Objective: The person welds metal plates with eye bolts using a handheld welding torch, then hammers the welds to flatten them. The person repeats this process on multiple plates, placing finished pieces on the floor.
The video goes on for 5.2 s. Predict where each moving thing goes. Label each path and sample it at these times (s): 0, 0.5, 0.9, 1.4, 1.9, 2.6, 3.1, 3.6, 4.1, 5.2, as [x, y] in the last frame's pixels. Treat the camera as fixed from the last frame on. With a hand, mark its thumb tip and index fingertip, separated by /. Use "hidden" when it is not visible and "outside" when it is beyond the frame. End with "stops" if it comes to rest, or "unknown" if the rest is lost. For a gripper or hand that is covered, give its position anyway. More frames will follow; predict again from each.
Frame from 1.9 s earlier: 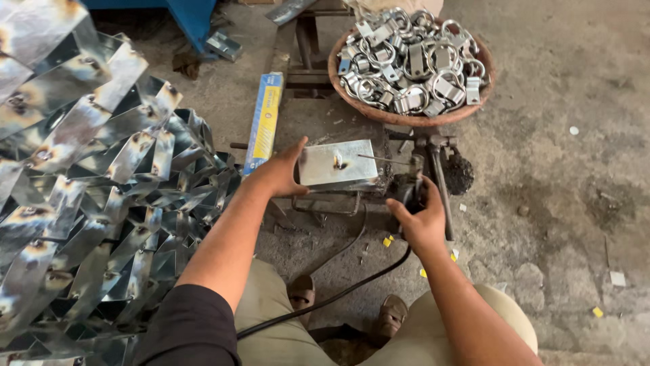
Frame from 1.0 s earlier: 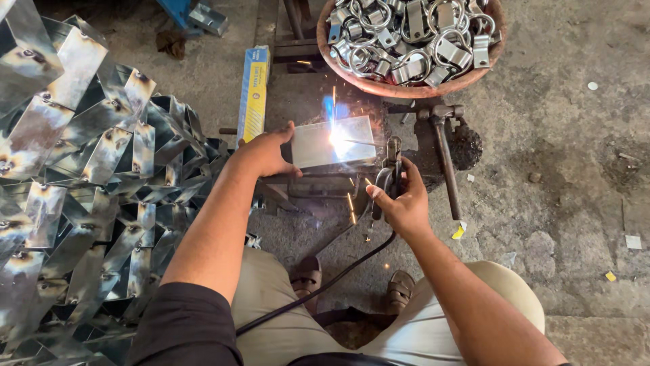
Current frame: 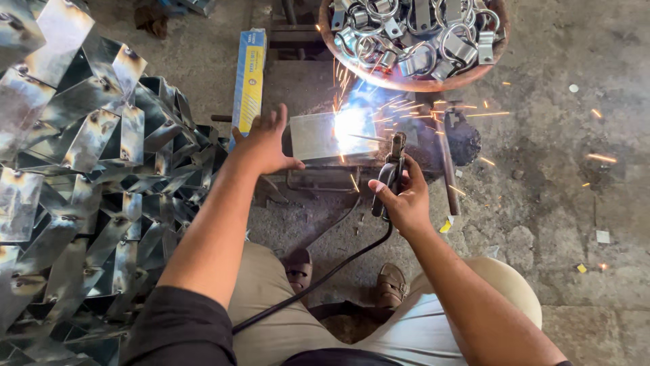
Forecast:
welding electrode holder: [389, 178] [353, 197] [338, 187] [336, 187] [336, 184] [337, 184] [342, 188] [484, 159] [553, 344] [507, 303]
metal tray plate: [330, 136] [330, 136] [330, 136] [330, 136] [330, 136] [330, 136] [330, 136] [330, 136] [345, 145] outside
left hand: [305, 171]/[283, 102] [369, 286]/[377, 248] [376, 274]/[383, 246] [377, 271]/[386, 236] [377, 269]/[384, 230] [381, 267]/[388, 231] [377, 267]/[383, 234] [368, 242]/[371, 212] [313, 178]/[310, 120] [518, 241]/[511, 193]
right hand: [373, 184]/[395, 158] [351, 207]/[358, 182] [339, 200]/[341, 178] [338, 199]/[338, 177] [339, 198]/[339, 176] [342, 196]/[341, 175] [344, 200]/[345, 179] [493, 169]/[511, 147] [566, 335]/[541, 322] [543, 347]/[532, 359]

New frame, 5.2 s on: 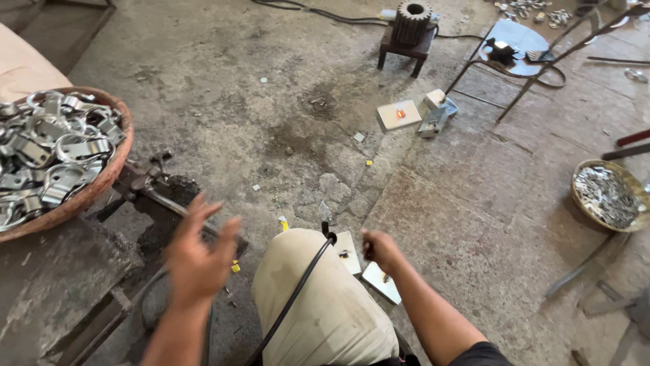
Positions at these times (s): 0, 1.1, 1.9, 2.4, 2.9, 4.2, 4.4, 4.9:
metal tray plate: hidden hidden [58, 325] [73, 322] stops
hammer: [168, 203] [168, 203] [168, 203] [168, 203] [168, 203] [139, 208] [58, 192] [89, 314]
metal ring with bracket: hidden hidden hidden hidden [54, 189] [23, 325] [23, 324] [40, 320]
right hand: [364, 228]/[368, 240] [168, 258]/[172, 259] [139, 275]/[142, 276] [135, 298]/[140, 295] [132, 287]/[135, 287] [177, 225]/[194, 225] [141, 223]/[156, 236] [168, 301]/[193, 304]

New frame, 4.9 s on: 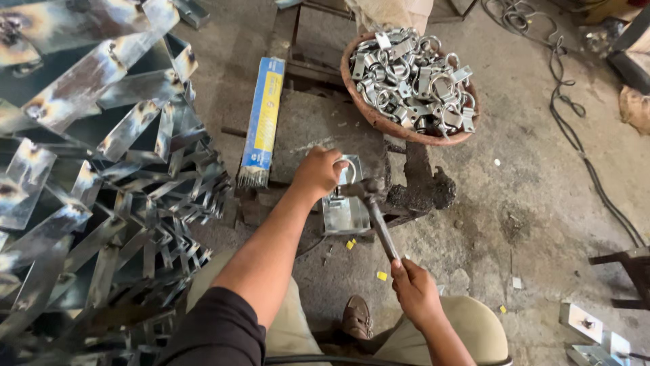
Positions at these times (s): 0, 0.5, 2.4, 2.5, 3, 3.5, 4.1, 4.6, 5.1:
welding electrode holder: hidden hidden [566, 270] [566, 256] [413, 207] [377, 208] [373, 207] stops
metal tray plate: [344, 199] [344, 199] [335, 163] stops
hammer: [376, 216] [377, 218] [461, 206] stops
metal ring with bracket: [342, 178] [340, 180] [338, 158] [337, 160] [339, 158] [338, 158] [337, 158] hidden hidden
left hand: [346, 161]/[338, 156] [339, 164]/[334, 156] [338, 149]/[334, 145] [335, 150]/[334, 146] stops
right hand: [395, 260]/[394, 278] [396, 255]/[401, 263] [561, 284]/[564, 270] [591, 256]/[583, 248] [387, 217]/[403, 210] [354, 221]/[382, 205] [349, 221]/[376, 203] stops

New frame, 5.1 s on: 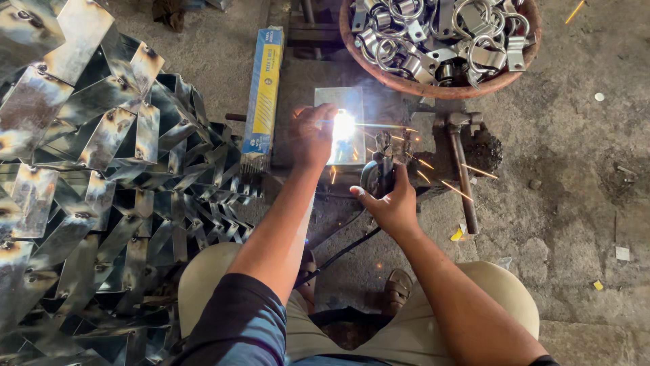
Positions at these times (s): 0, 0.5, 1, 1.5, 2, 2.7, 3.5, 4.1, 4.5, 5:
welding electrode holder: [379, 171] [387, 167] [380, 166] [417, 154] [430, 158] [465, 159] [443, 164] [398, 179] [394, 181] [390, 188]
metal tray plate: [340, 126] [341, 125] [340, 125] [340, 125] [339, 122] [329, 120] [340, 140] stops
metal ring with bracket: hidden hidden hidden hidden [335, 114] [325, 145] [339, 144] [335, 146] hidden hidden
left hand: [334, 113]/[331, 107] [334, 111]/[331, 106] [333, 113]/[332, 106] [332, 111]/[330, 106] [345, 140]/[304, 125] [289, 160]/[334, 150] [301, 174]/[299, 114] stops
right hand: [354, 189]/[383, 166] [359, 183]/[390, 165] [354, 185]/[384, 160] [388, 166]/[431, 141] [409, 176]/[452, 150] [458, 170]/[475, 151] [431, 179]/[449, 155] [386, 193]/[405, 168] [387, 193]/[405, 169] [382, 198]/[398, 175]

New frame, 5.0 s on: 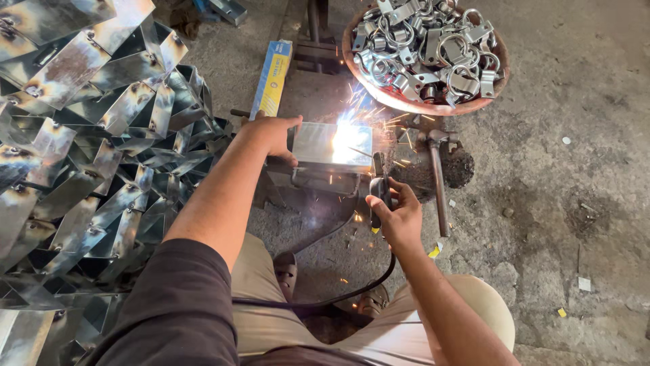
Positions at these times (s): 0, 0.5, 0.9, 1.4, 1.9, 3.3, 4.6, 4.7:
welding electrode holder: [379, 190] [380, 189] [386, 179] [374, 192] [325, 194] [329, 194] outside outside
metal tray plate: [333, 145] [332, 144] [330, 142] [346, 151] [346, 151] [346, 151] [335, 124] [331, 129]
metal ring with bracket: hidden hidden hidden [341, 142] hidden hidden [377, 124] [377, 153]
left hand: [293, 170]/[300, 117] [292, 169]/[299, 116] [291, 167]/[298, 117] [352, 233]/[348, 206] [350, 265]/[354, 237] [351, 263]/[338, 246] [338, 146]/[333, 131] [350, 160]/[361, 133]
right hand: [371, 198]/[386, 180] [372, 198]/[384, 181] [379, 187]/[393, 173] [380, 212]/[389, 183] [332, 215]/[336, 192] [335, 214]/[344, 190] outside outside

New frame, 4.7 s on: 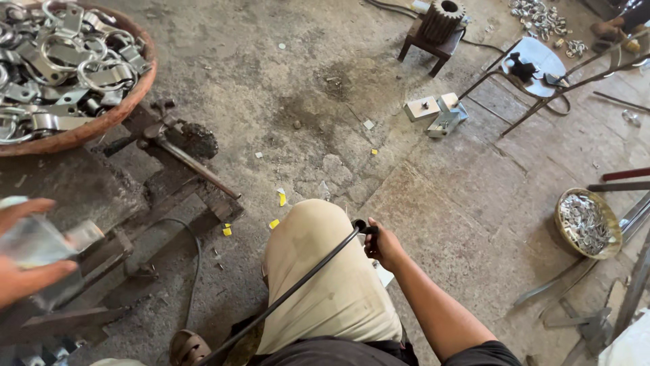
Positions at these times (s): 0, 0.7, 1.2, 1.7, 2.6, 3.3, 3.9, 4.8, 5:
welding electrode holder: [370, 239] [352, 224] [352, 224] [352, 224] [352, 224] [352, 224] [352, 224] hidden hidden
metal tray plate: [41, 249] [353, 117] stops
hammer: [181, 155] [181, 155] [181, 155] [181, 155] [181, 155] [181, 155] [181, 155] [91, 133] [200, 177]
metal ring with bracket: [83, 236] hidden hidden hidden hidden hidden hidden [251, 181] hidden
metal ring with bracket: hidden hidden hidden hidden hidden outside [79, 270] [49, 279] [52, 270]
left hand: [85, 259]/[61, 227] [253, 231]/[235, 204] unknown
right hand: [372, 219]/[372, 236] [396, 206]/[395, 218] [194, 189]/[202, 199] [137, 269]/[147, 265] [140, 249]/[151, 251] [144, 260]/[148, 256] [138, 277]/[119, 242] [146, 200]/[147, 192] [163, 226]/[155, 217]

